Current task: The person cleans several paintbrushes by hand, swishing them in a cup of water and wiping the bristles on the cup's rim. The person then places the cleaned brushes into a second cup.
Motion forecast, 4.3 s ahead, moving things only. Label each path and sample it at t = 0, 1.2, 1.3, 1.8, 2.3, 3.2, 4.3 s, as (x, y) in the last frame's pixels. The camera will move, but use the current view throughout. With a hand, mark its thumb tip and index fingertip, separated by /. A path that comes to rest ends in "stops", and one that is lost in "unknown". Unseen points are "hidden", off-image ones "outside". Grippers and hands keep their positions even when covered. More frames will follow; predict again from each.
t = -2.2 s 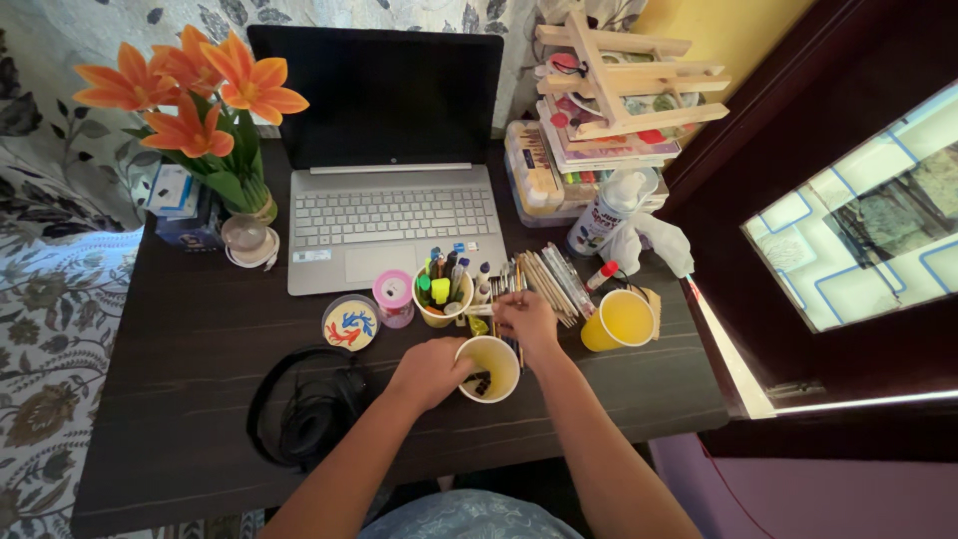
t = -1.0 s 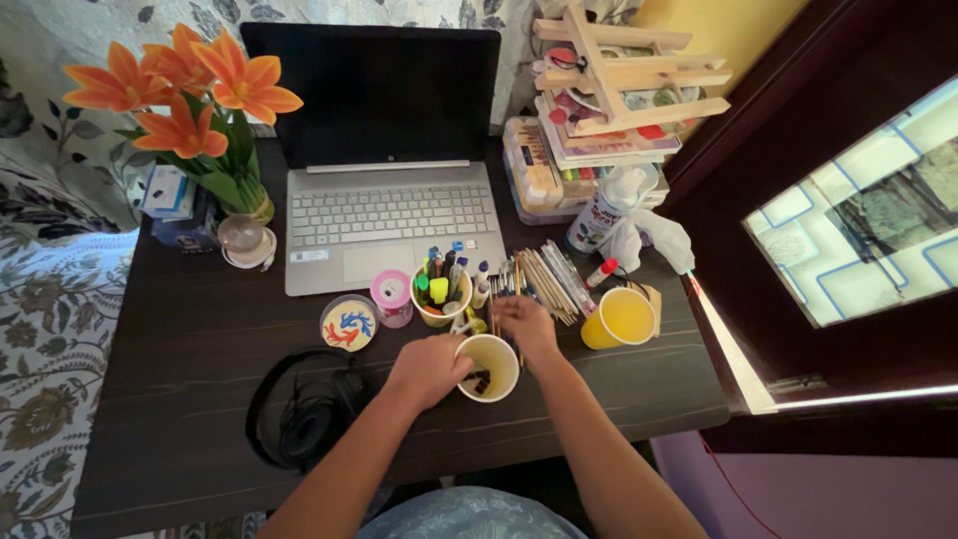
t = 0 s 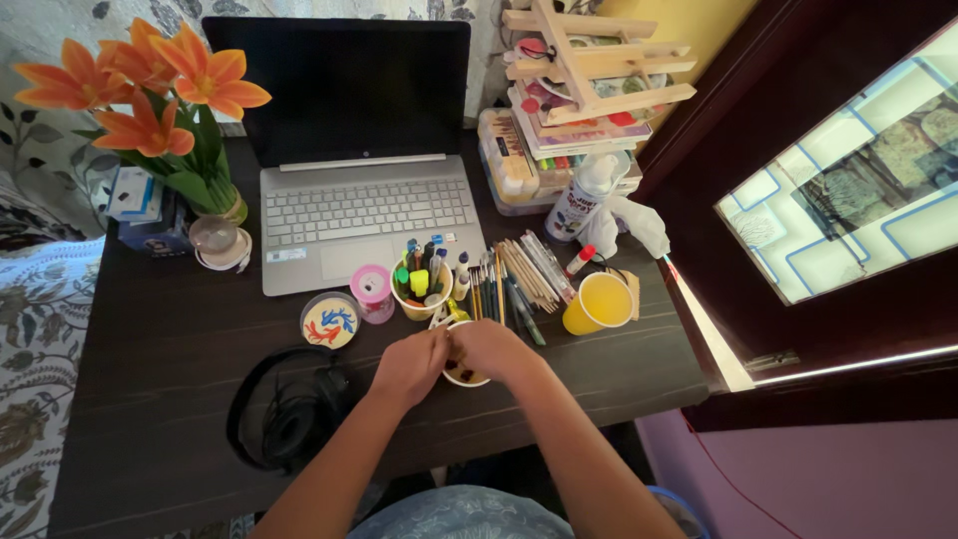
right hand: (461, 360)/(459, 351) (490, 287)/(491, 284) (491, 286)/(493, 284) (479, 301)/(481, 301) (464, 301)/(467, 300) (467, 296)/(468, 299) (467, 373)/(461, 366)

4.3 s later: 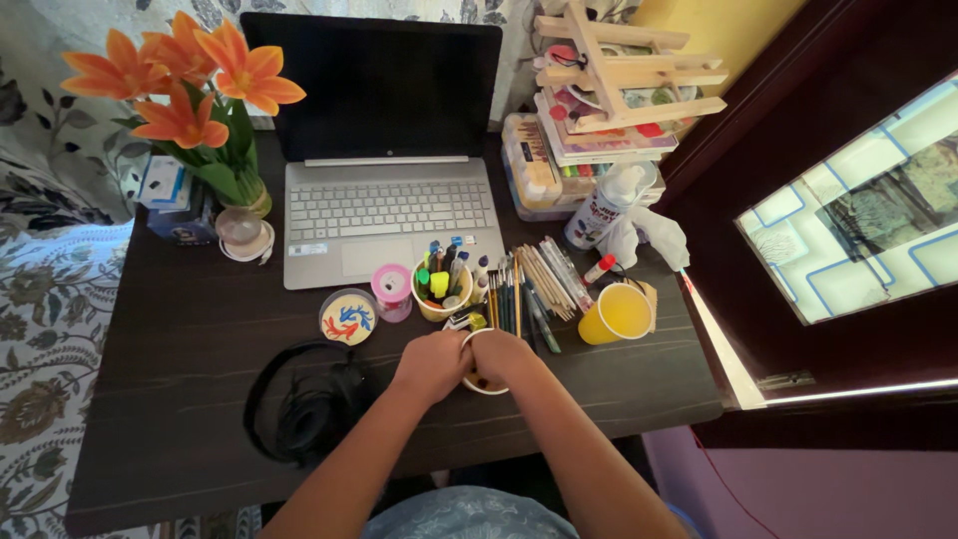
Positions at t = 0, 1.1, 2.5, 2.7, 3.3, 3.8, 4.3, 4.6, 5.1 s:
left hand: (469, 347)/(461, 352) (466, 350)/(460, 356) (470, 350)/(476, 333) (469, 352)/(473, 343) (476, 362)/(478, 356) (478, 366)/(479, 357) (478, 358)/(481, 355) (476, 354)/(476, 353) (482, 348)/(478, 346)
right hand: (484, 374)/(479, 367) (489, 379)/(482, 367) (513, 307)/(518, 312) (507, 313)/(513, 320) (485, 331)/(492, 338) (487, 314)/(492, 312) (502, 336)/(500, 325) (516, 311)/(517, 302) (509, 335)/(508, 326)

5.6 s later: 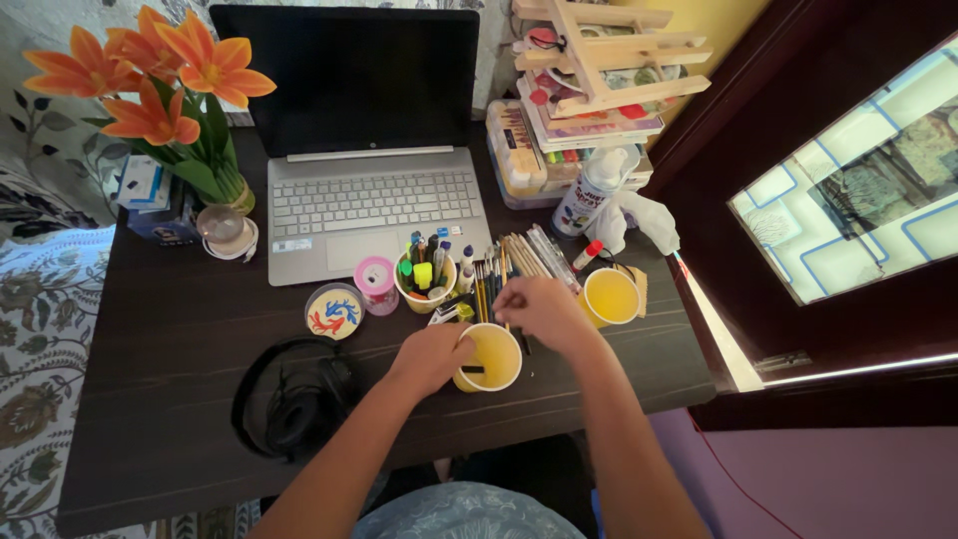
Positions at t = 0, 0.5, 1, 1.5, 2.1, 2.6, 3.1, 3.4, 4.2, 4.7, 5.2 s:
yellow paper cup: (486, 359) (481, 355) (487, 348) (485, 348) (488, 347) (496, 346) (491, 340) (491, 343) (498, 331) stops
left hand: (469, 341)/(468, 341) (474, 331)/(467, 336) (468, 330)/(461, 333) (465, 330)/(461, 328) (467, 328)/(461, 331) (477, 327)/(481, 319) (479, 319)/(477, 315) (481, 319)/(480, 307) (478, 316)/(474, 312) (480, 315)/(474, 312) (468, 313)/(470, 314)
right hand: (501, 316)/(498, 309) (497, 367)/(490, 356) (514, 333)/(498, 319) (536, 287)/(528, 268) (640, 232)/(638, 199) (730, 236)/(793, 201) (513, 329)/(482, 317) (510, 363)/(494, 342) (538, 320)/(517, 294) (658, 240)/(701, 197) (537, 353)/(534, 283)

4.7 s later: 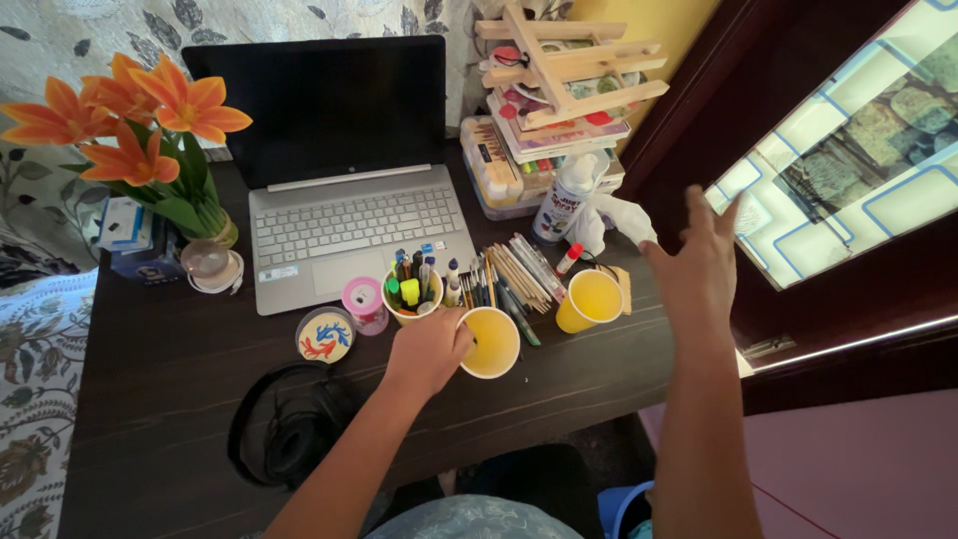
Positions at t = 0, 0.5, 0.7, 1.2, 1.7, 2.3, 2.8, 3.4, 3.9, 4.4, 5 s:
yellow paper cup: (486, 343) (481, 341) (489, 358) (471, 383) (486, 359) (478, 356) (454, 372) stops
left hand: (467, 328)/(461, 326) (456, 327)/(458, 329) (452, 329)/(469, 341) (428, 343)/(449, 381) (421, 339)/(437, 372) (430, 351)/(437, 368) (444, 406)/(433, 359) (448, 405)/(431, 358) (413, 366)/(413, 359) (425, 354)/(426, 351) (424, 353)/(425, 353)
right hand: (632, 241)/(669, 197) (525, 361)/(518, 292) (492, 382)/(485, 312) (465, 363)/(469, 357) (495, 331)/(476, 347) (471, 381)/(495, 312) (447, 396)/(464, 343) (440, 405)/(462, 333) (444, 405)/(467, 326) (455, 406)/(468, 328) (468, 410)/(473, 327)

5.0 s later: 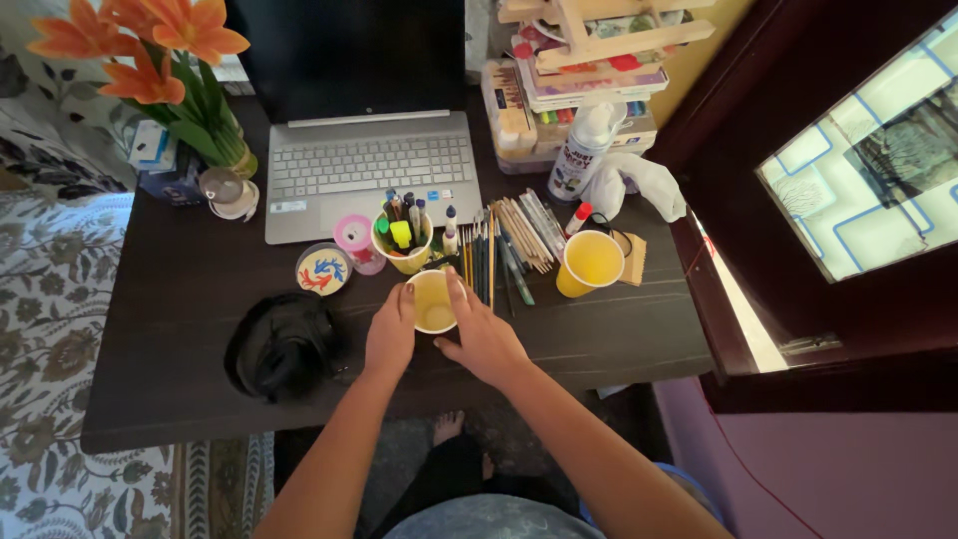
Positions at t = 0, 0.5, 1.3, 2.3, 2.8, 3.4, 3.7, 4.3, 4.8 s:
light wooden paintbrush: (491, 262) (491, 262) (491, 262) (491, 262) (491, 262) (491, 262) (491, 262) (483, 237) (504, 198)
left hand: (407, 287)/(413, 289) (409, 287)/(414, 287) (409, 283)/(420, 283) (416, 318)/(418, 276) (441, 327)/(418, 278) (433, 328)/(425, 301) (422, 335)/(417, 298) (405, 328)/(414, 293) (387, 310)/(400, 281)
right hand: (440, 346)/(453, 266) (439, 347)/(458, 265) (433, 335)/(454, 264) (437, 323)/(456, 259) (491, 317)/(515, 260) (501, 305)/(502, 289) (493, 278)/(508, 270) (487, 279)/(504, 264) (475, 241)/(486, 228)

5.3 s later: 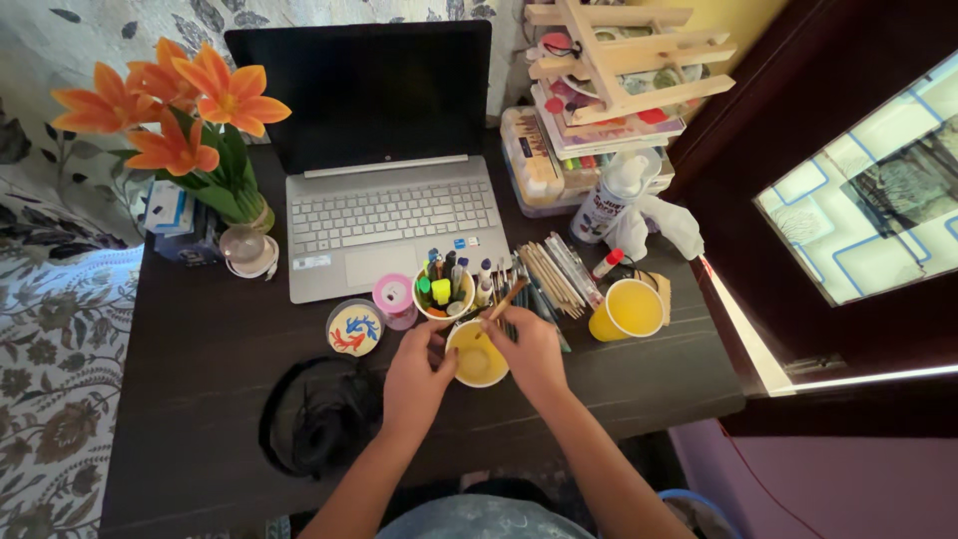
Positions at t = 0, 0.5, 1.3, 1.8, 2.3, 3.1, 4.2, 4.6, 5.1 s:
yellow paper cup: (477, 355) (483, 360) (483, 361) (483, 364) (481, 365) (476, 357) (481, 364) (477, 372) (466, 375)
light wooden paintbrush: (501, 307) (484, 323) (484, 322) (485, 323) (485, 316) (474, 320) hidden hidden hidden
dark-handled paintbrush: hidden hidden hidden hidden hidden (538, 305) (504, 301) (481, 317) (470, 329)
left hand: (456, 353)/(443, 326) (461, 354)/(454, 344) (462, 361)/(452, 350) (462, 363)/(450, 354) (461, 359)/(447, 348) (456, 363)/(446, 341) (461, 343)/(459, 326) (460, 346)/(457, 332) (459, 360)/(449, 332)
right hand: (483, 321)/(488, 313) (482, 331)/(484, 319) (480, 328)/(479, 320) (478, 331)/(475, 323) (471, 342)/(478, 308) (539, 340)/(549, 324) (497, 309)/(501, 302) (471, 333)/(478, 324) (460, 350)/(460, 332)

